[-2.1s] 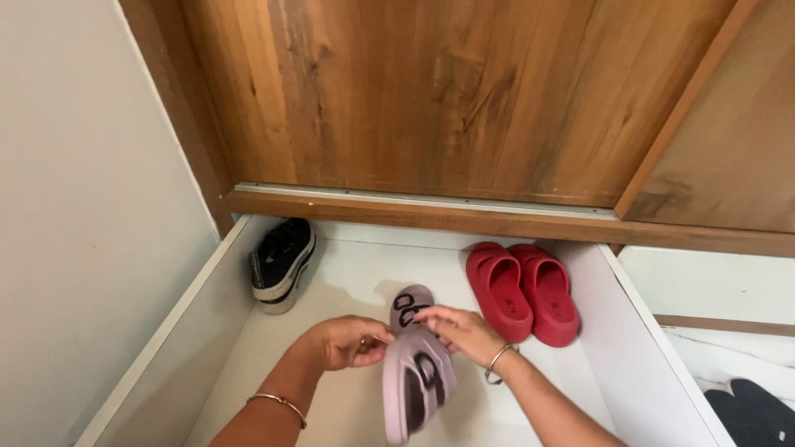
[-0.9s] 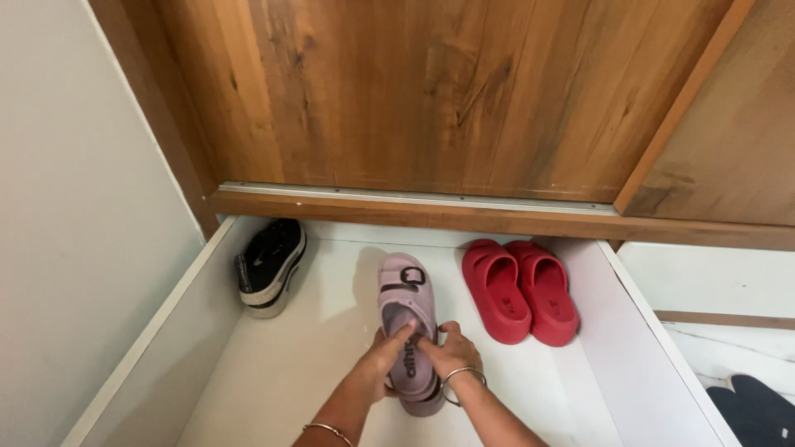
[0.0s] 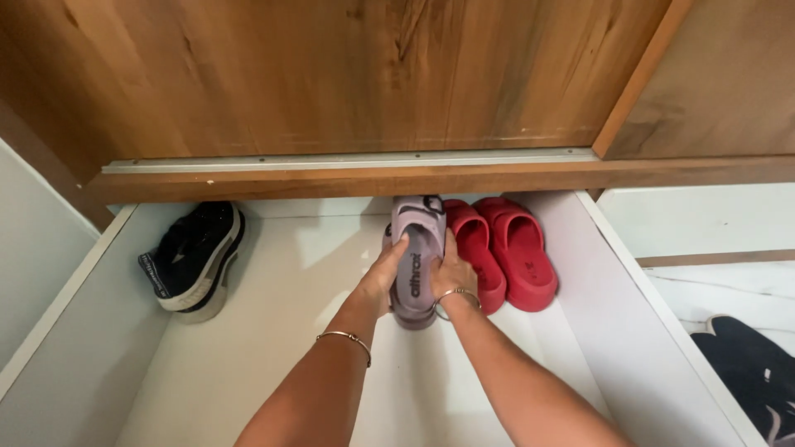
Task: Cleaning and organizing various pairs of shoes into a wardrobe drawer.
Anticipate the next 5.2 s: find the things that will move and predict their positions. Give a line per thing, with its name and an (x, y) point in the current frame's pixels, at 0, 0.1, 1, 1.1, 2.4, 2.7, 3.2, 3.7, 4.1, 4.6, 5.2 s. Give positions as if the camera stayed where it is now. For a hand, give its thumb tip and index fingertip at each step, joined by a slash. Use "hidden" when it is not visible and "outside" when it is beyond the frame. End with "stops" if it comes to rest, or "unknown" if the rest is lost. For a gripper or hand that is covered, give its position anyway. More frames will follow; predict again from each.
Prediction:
lilac slide sandal: (410, 310) (411, 305) (408, 301) (388, 270) stops
black sneaker with pink lining: hidden hidden outside outside outside outside outside (740, 421) (719, 408) (749, 226) (228, 292)
black sneaker with pink lining: hidden hidden outside outside outside outside outside (775, 398) (770, 391) outside (274, 314)
left hand: (404, 231)/(405, 237) (406, 228)/(404, 232) (420, 268)/(409, 253) (461, 302)/(454, 273) outside outside/(774, 412) outside outside outside outside (212, 341)/(219, 314)
right hand: (435, 257)/(451, 228) (437, 248)/(452, 221) (451, 295)/(446, 264) (492, 320)/(486, 285) outside (785, 409)/(751, 373) outside outside outside outside (268, 361)/(260, 302)

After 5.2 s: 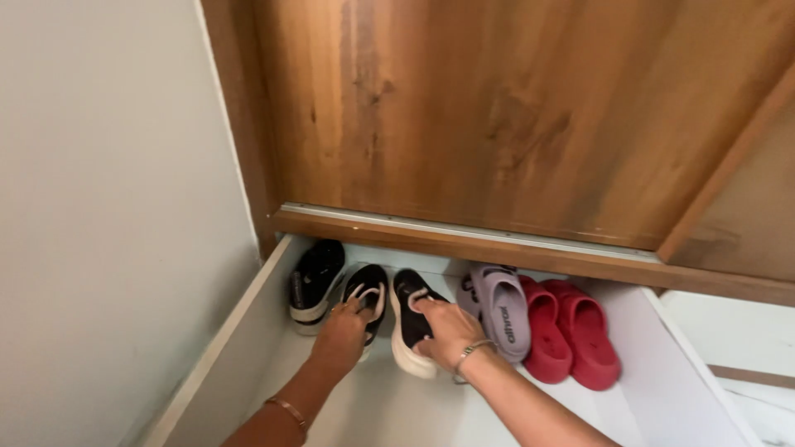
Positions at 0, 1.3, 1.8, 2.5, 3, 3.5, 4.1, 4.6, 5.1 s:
black sneaker with pink lining: (364, 302) hidden hidden hidden (374, 274) (329, 323) (345, 309) stops
black sneaker with pink lining: (414, 320) (360, 271) (360, 273) (351, 270) (347, 263) (329, 273) stops
left hand: (363, 332)/(370, 312) (364, 299)/(327, 288) (363, 302)/(327, 281) (357, 294)/(320, 287) (359, 303)/(336, 288) (389, 303)/(368, 282) outside/(742, 409) outside outside
right hand: (420, 348)/(417, 305) (352, 283)/(378, 277) (358, 286)/(362, 281) (351, 293)/(369, 260) unknown

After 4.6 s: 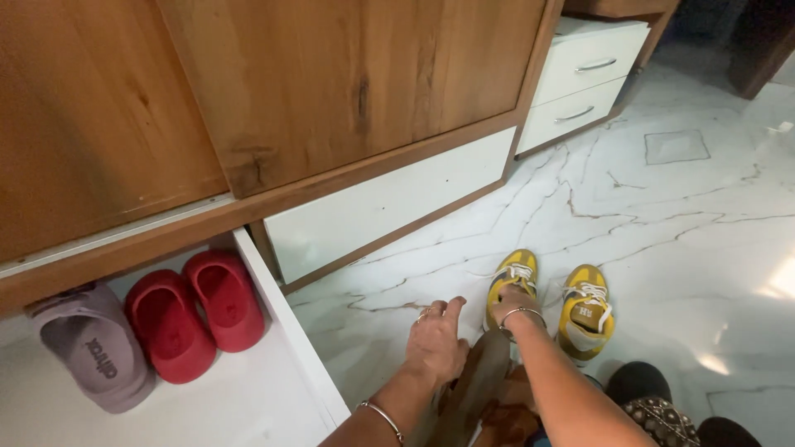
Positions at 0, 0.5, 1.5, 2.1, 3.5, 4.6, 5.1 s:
yellow sneaker: (513, 286) (490, 283) (422, 275) (392, 274) outside outside outside
yellow sneaker: (585, 312) (585, 312) (590, 298) (464, 239) outside outside outside
left hand: (462, 344)/(460, 301) (417, 332)/(413, 296) (430, 323)/(416, 306) (411, 310)/(387, 292) outside outside outside
right hand: (491, 302)/(500, 289) (469, 291)/(481, 287) (571, 321)/(585, 311) (460, 258)/(470, 239) outside outside outside

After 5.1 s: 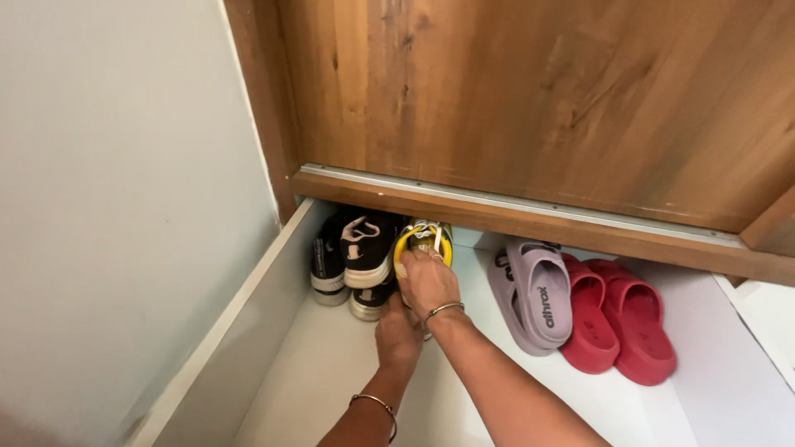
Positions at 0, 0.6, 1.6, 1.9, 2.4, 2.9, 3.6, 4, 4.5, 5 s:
lilac slide sandal: (542, 294) (543, 283) (522, 289) stops
yellow sneaker: (417, 320) (435, 314) (430, 299) stops
left hand: (424, 321)/(401, 297) (433, 309)/(401, 272) (618, 375)/(618, 338) (777, 445)/(790, 393) outside outside outside unknown
right hand: (406, 279)/(402, 260) (531, 316)/(550, 289) (629, 347)/(638, 320) outside outside outside unknown

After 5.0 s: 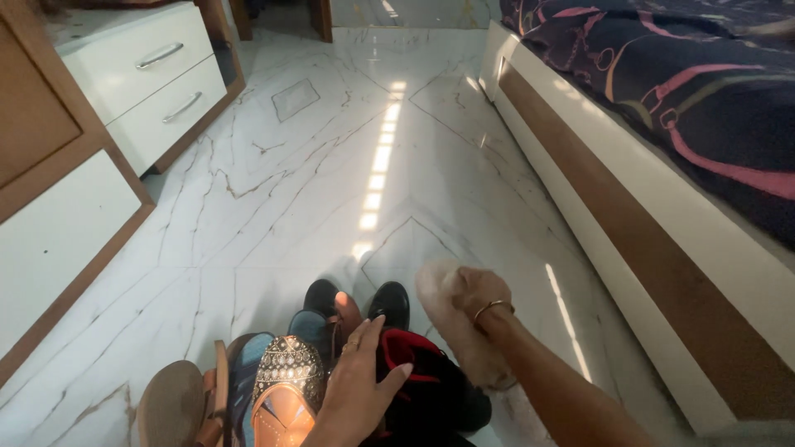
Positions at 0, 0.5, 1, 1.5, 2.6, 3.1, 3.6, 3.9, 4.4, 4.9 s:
fluffy white slipper: (462, 320) (369, 275) (361, 281) (161, 240) hidden hidden hidden outside hidden hidden
fluffy white slipper: (507, 373) (507, 373) (477, 338) (266, 318) hidden hidden outside outside hidden hidden
left hand: (402, 371)/(381, 311) (375, 301)/(369, 278) (355, 303)/(352, 285) (161, 283)/(214, 253) unknown
right hand: (456, 293)/(461, 281) (436, 236)/(426, 231) (477, 319)/(489, 300) (284, 216)/(301, 170) unknown

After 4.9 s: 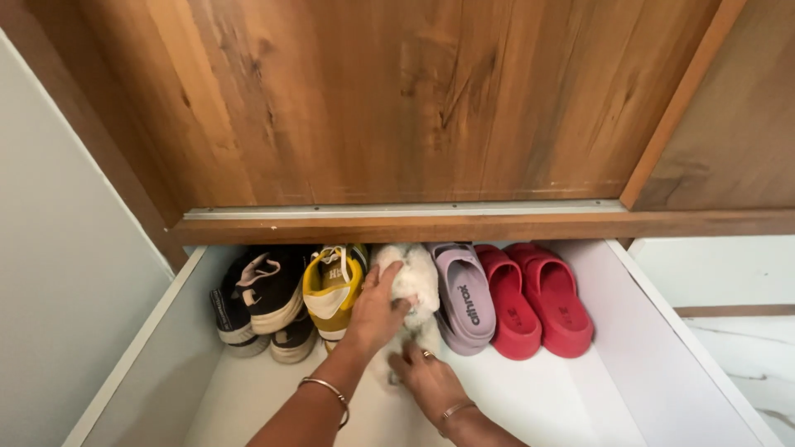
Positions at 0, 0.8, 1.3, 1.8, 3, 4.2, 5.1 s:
left hand: (406, 301)/(397, 261) (365, 320)/(393, 276) (387, 342)/(411, 304) (410, 357)/(422, 319) outside outside outside
right hand: (407, 380)/(394, 362) (404, 378)/(373, 358) (406, 370)/(397, 358) (425, 403)/(416, 378) outside outside outside

